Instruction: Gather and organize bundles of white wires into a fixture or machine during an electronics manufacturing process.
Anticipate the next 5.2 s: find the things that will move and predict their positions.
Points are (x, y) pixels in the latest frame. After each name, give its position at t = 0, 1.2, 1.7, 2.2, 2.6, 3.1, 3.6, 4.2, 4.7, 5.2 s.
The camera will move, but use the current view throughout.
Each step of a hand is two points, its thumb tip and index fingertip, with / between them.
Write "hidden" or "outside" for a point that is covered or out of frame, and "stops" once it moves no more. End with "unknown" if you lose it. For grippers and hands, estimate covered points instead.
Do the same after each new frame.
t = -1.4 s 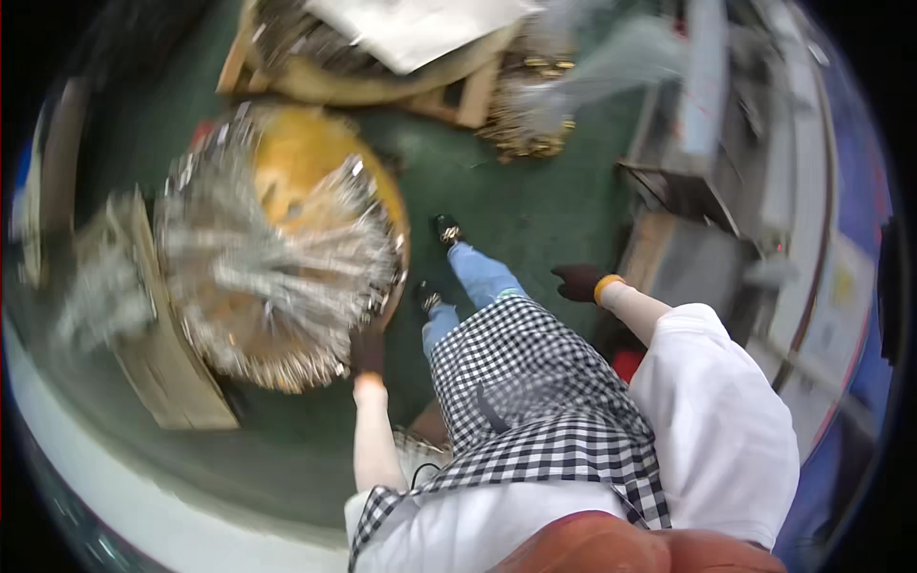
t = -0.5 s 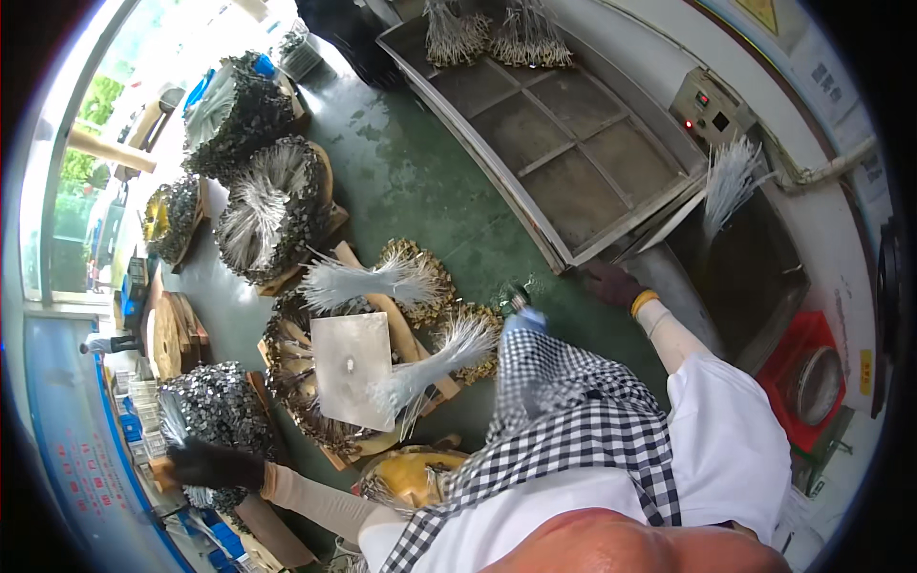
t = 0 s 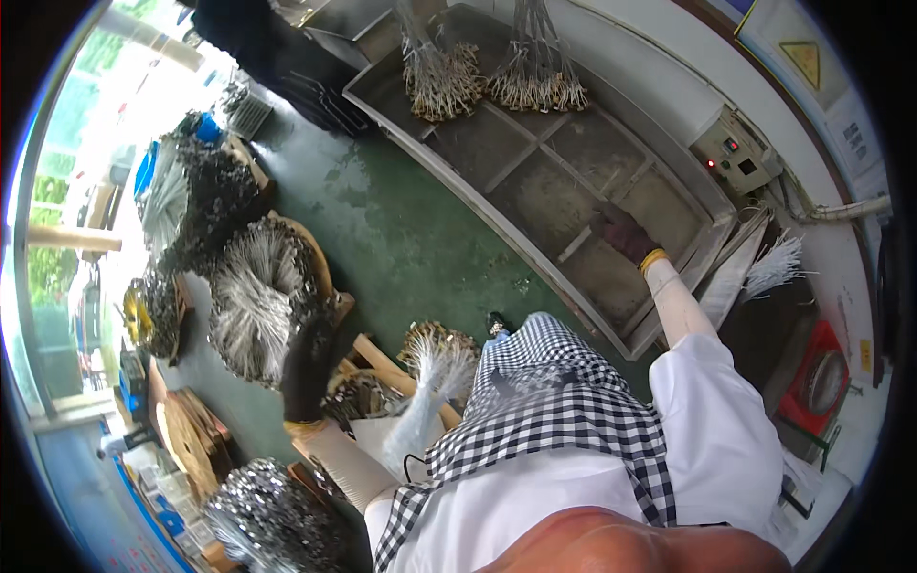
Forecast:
bundle of white wires with gold connectors: (536, 64) (528, 56) (547, 48) (602, 107) (595, 112) (534, 177) (532, 179) (534, 175) (533, 178) (528, 188)
left hand: (328, 344)/(317, 320) (393, 86)/(396, 81) (409, 77)/(415, 73) (439, 45)/(445, 41) (572, 100)/(576, 120) (518, 176)/(528, 188) (517, 178)/(524, 189) (519, 172)/(527, 183) (518, 170)/(525, 181) (508, 168)/(512, 182)
right hand: (592, 228)/(593, 210) (505, 12)/(510, 10) (558, 3)/(558, 0) (609, 60)/(611, 60) (597, 66)/(601, 64) (482, 187)/(481, 181) (481, 189)/(476, 175) (484, 177)/(482, 170) (480, 174)/(479, 167) (521, 138)/(519, 129)

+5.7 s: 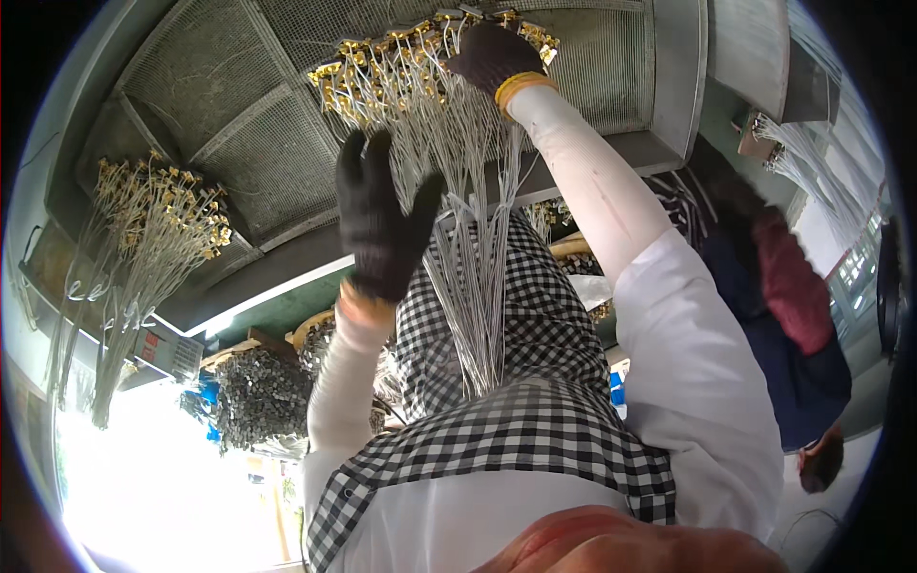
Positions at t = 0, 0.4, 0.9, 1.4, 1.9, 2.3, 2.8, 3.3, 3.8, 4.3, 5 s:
bundle of white wires with gold connectors: (451, 165) (471, 158) (471, 162) (468, 165) (472, 164) (468, 181) (472, 188) (470, 195) (467, 204) (485, 169) (494, 169)
left hand: (428, 174)/(388, 128) (479, 71)/(480, 64) (486, 74)/(484, 65) (489, 88)/(487, 79) (442, 67)/(432, 53) (489, 101)/(495, 105) (488, 108)/(490, 99) (498, 114)/(497, 104) (501, 120)/(502, 112) (474, 117)/(459, 94) (474, 121)/(457, 100)
right hand: (448, 58)/(474, 55) (482, 61)/(480, 55) (507, 52)/(509, 40) (522, 46)/(510, 42) (487, 74)/(485, 64) (482, 78)/(484, 80) (480, 69)/(487, 63) (496, 67)/(497, 64) (495, 66)/(497, 63) (550, 131)/(575, 118) (543, 167)/(537, 146)

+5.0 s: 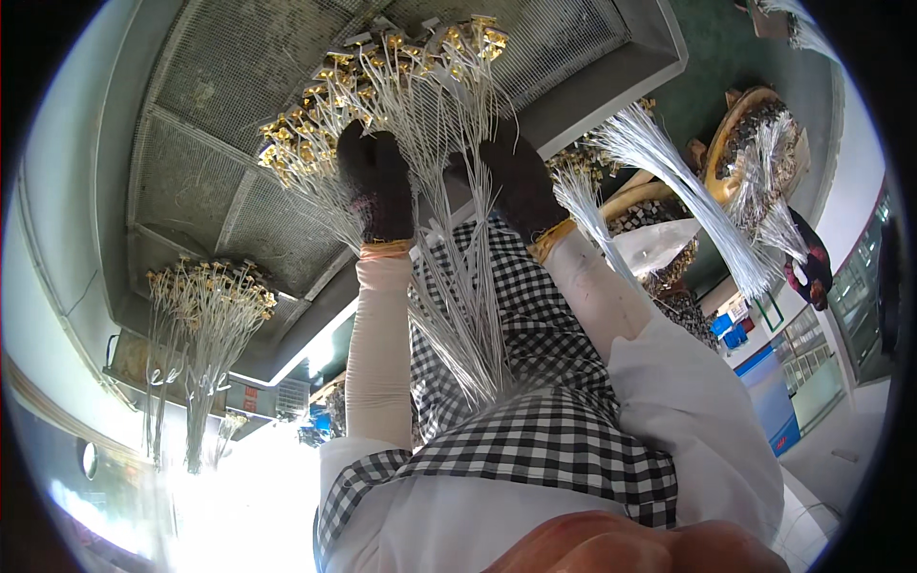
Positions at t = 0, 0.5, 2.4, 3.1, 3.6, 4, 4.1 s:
bundle of white wires with gold connectors: (434, 172) (433, 180) (394, 192) (251, 200) (322, 165) (327, 154) (311, 172)
left hand: (386, 138)/(367, 125) (393, 140)/(371, 127) (461, 296)/(462, 277) (386, 254)/(335, 244) (414, 247)/(423, 224) (447, 246)/(449, 225) (450, 243)/(451, 223)
right hand: (486, 145)/(475, 124) (496, 152)/(492, 130) (420, 210)/(466, 140) (317, 216)/(314, 217) (372, 204)/(374, 198) (306, 123)/(289, 76) (274, 133)/(242, 104)

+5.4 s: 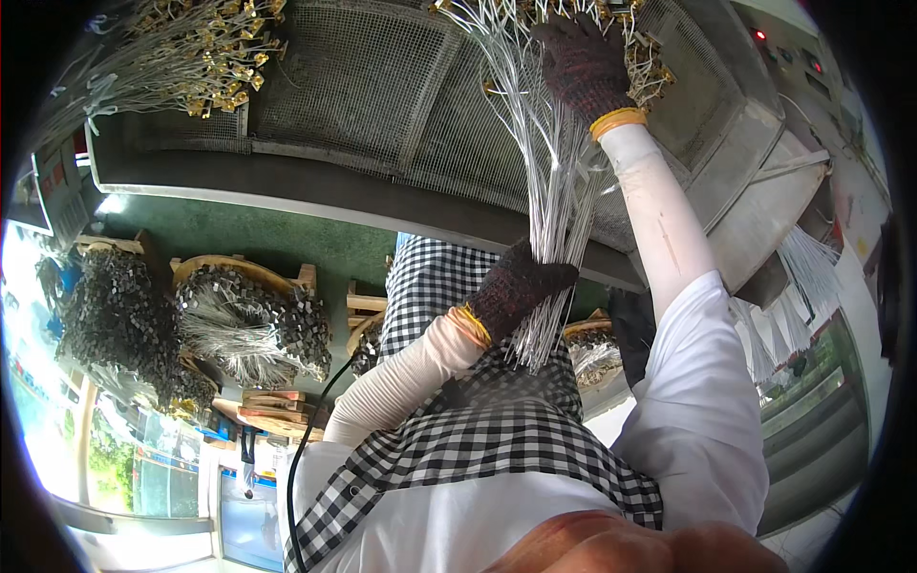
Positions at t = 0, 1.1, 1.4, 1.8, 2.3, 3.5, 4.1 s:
bundle of white wires with gold connectors: (556, 143) (568, 117) (565, 118) (573, 118) (554, 124) (526, 137) (495, 123)
left hand: (566, 278)/(576, 264) (576, 272)/(566, 250) (578, 271)/(571, 251) (572, 282)/(567, 260) (507, 222)/(486, 207) (462, 43)/(427, 37) (407, 52)/(404, 45)
right hand: (550, 55)/(545, 32) (575, 32)/(554, 4) (571, 32)/(554, 6) (629, 78)/(643, 48) (595, 85)/(643, 105) (623, 103)/(649, 99) (623, 102)/(650, 97)

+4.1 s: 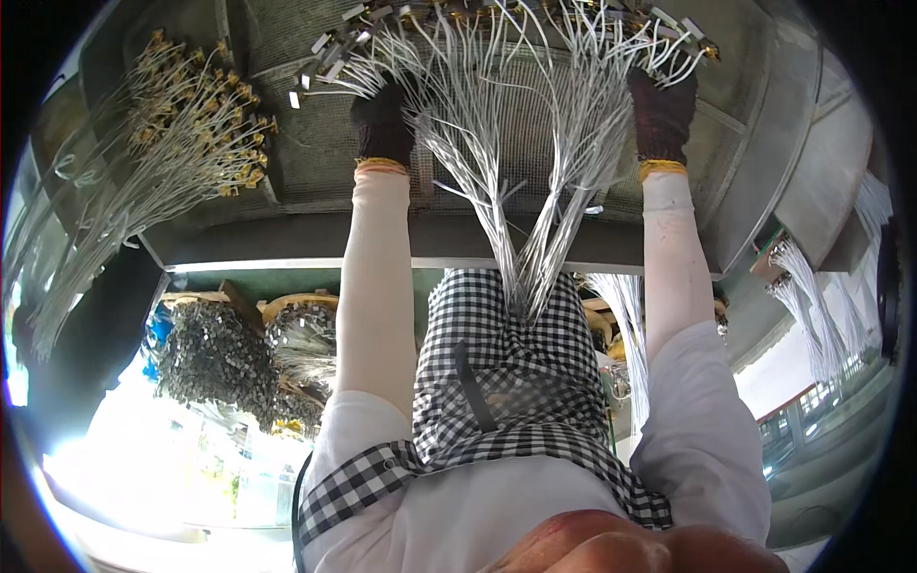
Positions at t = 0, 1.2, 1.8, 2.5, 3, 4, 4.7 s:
bundle of white wires with gold connectors: (516, 136) (532, 150) (503, 145) (495, 149) (489, 144) (505, 152) (505, 148)
left hand: (413, 85)/(411, 78) (444, 108)/(445, 110) (426, 106)/(432, 99) (426, 103)/(421, 90) (424, 93)/(406, 86) (459, 93)/(457, 83) (458, 98)/(456, 86)
right hand: (645, 78)/(675, 63) (656, 89)/(685, 71) (435, 52)/(411, 40) (407, 53)/(394, 32) (412, 51)/(421, 53) (427, 51)/(440, 60) (448, 76)/(448, 72)

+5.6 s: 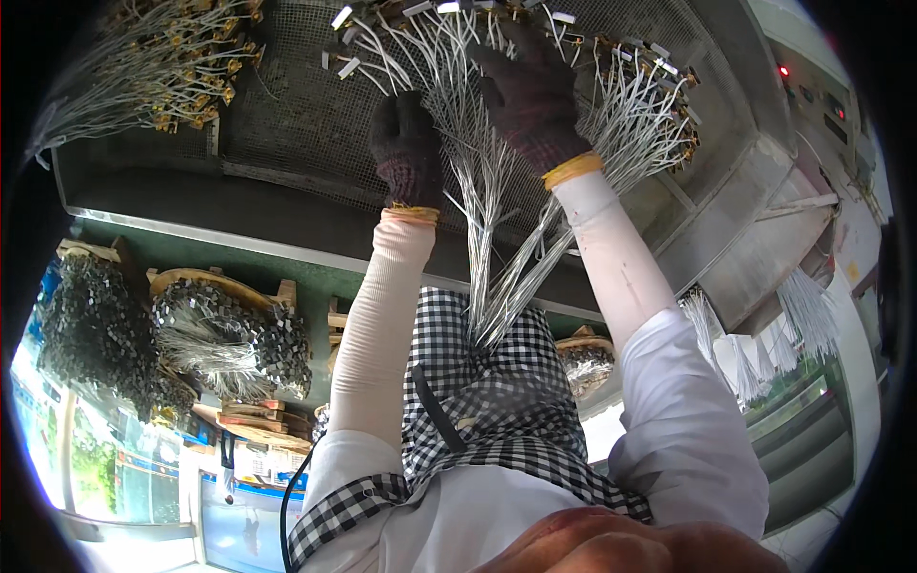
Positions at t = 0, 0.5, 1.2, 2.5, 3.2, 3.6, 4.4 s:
bundle of white wires with gold connectors: (509, 165) (524, 171) (524, 177) (489, 178) (544, 187) (553, 192) (550, 194)
left hand: (413, 97)/(421, 100) (512, 92)/(485, 66) (451, 51)/(427, 33) (391, 56)/(386, 41) (593, 135)/(571, 91) (611, 146)/(589, 92) (549, 99)/(557, 71)
right hand: (489, 75)/(478, 50) (526, 84)/(557, 66) (527, 111)/(539, 90) (563, 185)/(599, 158) (632, 166)/(643, 152) (631, 169)/(638, 157) (631, 183)/(635, 179)

